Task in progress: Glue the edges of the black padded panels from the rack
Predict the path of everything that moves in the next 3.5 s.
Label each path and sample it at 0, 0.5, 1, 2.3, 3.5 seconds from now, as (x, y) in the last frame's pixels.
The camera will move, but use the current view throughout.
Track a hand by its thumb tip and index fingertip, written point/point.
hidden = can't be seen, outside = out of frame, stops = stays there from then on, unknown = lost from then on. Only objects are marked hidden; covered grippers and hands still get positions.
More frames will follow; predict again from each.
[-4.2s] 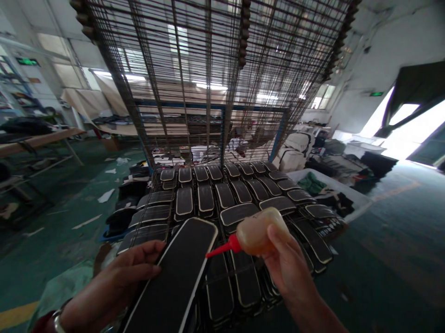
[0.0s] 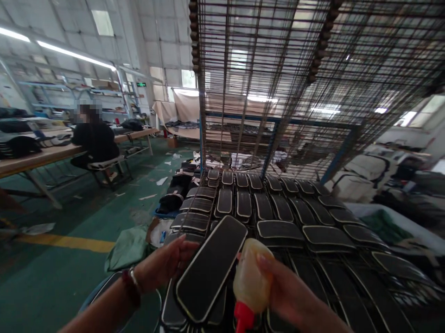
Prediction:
glue squeeze bottle with red nozzle: (252, 277) (275, 266) (292, 243) (276, 257) (247, 293)
black padded panel with white edging: (211, 266) (201, 273) (203, 288) (201, 276) (188, 274)
left hand: (191, 243)/(199, 249) (201, 265)/(209, 251) (197, 288)/(212, 277) (202, 265)/(213, 253) (190, 249)/(187, 239)
right hand: (261, 258)/(246, 258) (288, 251)/(271, 244) (307, 241)/(297, 224) (288, 253)/(282, 242) (266, 282)/(253, 274)

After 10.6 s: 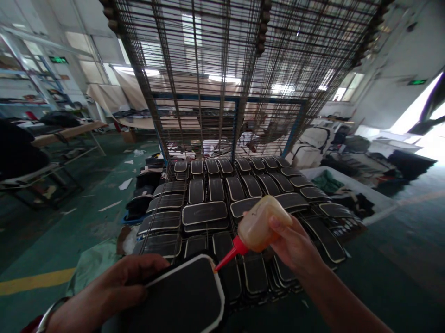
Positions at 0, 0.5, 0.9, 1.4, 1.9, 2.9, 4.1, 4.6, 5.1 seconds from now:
glue squeeze bottle with red nozzle: (261, 226) (265, 235) (264, 226) (254, 246) (237, 279) (234, 262) (218, 272) (205, 284) (223, 266)
black padded panel with white edging: (170, 301) (165, 293) (174, 282) (170, 292) (151, 331) (147, 295) (141, 270) (163, 263) (180, 257)
left hand: (154, 298)/(177, 281) (150, 286)/(167, 270) (158, 285)/(165, 263) (161, 287)/(165, 267) (150, 294)/(154, 274) (119, 302)/(108, 295) (125, 290)/(112, 292) unknown
right hand: (271, 215)/(261, 208) (277, 225)/(268, 218) (274, 218)/(270, 220) (264, 238)/(260, 233) (248, 274)/(243, 250) (243, 262)/(238, 239) (231, 256)/(221, 253) (219, 266)/(201, 264) (233, 250)/(216, 250)

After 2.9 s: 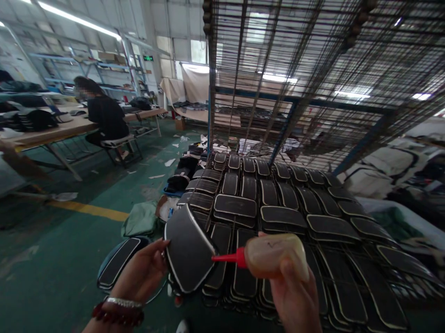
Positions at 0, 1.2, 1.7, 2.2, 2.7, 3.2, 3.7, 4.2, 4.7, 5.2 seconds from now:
glue squeeze bottle with red nozzle: (271, 256) (251, 259) (237, 263) (259, 255) (249, 250) (297, 212) (294, 216) (285, 233) (270, 258) (267, 289)
black padded panel with white edging: (188, 250) (185, 230) (200, 232) (212, 233) (212, 244) (211, 249) (210, 246) (207, 252) (193, 268) (188, 260)
right hand: (283, 260)/(277, 238) (266, 250)/(255, 245) (253, 253)/(234, 245) (272, 245)/(252, 239) (262, 232)/(246, 231) (311, 205)/(301, 199) (307, 211)/(300, 210) (299, 228)/(290, 224) (284, 256)/(277, 241) (281, 300)/(270, 258)

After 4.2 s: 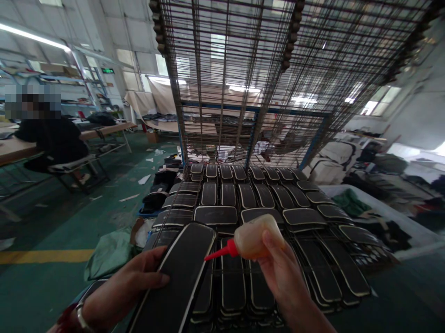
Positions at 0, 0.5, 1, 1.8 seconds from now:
glue squeeze bottle with red nozzle: (255, 238) (242, 269) (238, 304) (226, 230)
black padded panel with white edging: (177, 280) (163, 304) (159, 294) (187, 293)
left hand: (175, 279)/(188, 259) (170, 277)/(180, 258) (165, 265)/(173, 246) (182, 286)/(191, 260)
right hand: (265, 231)/(260, 227) (253, 263)/(248, 248) (248, 313)/(242, 268) (232, 225)/(235, 219)

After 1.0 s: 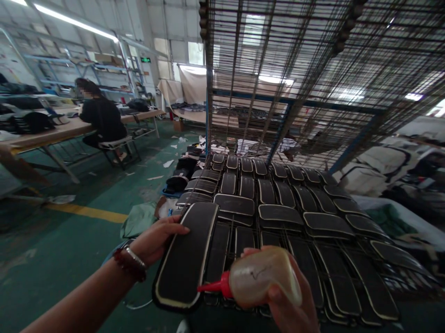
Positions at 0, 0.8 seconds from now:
glue squeeze bottle with red nozzle: (261, 278) (250, 216)
black padded panel with white edging: (188, 255) (211, 260)
left hand: (194, 233)/(199, 221) (207, 253)/(215, 235)
right hand: (273, 287)/(265, 251) (258, 212)/(259, 208)

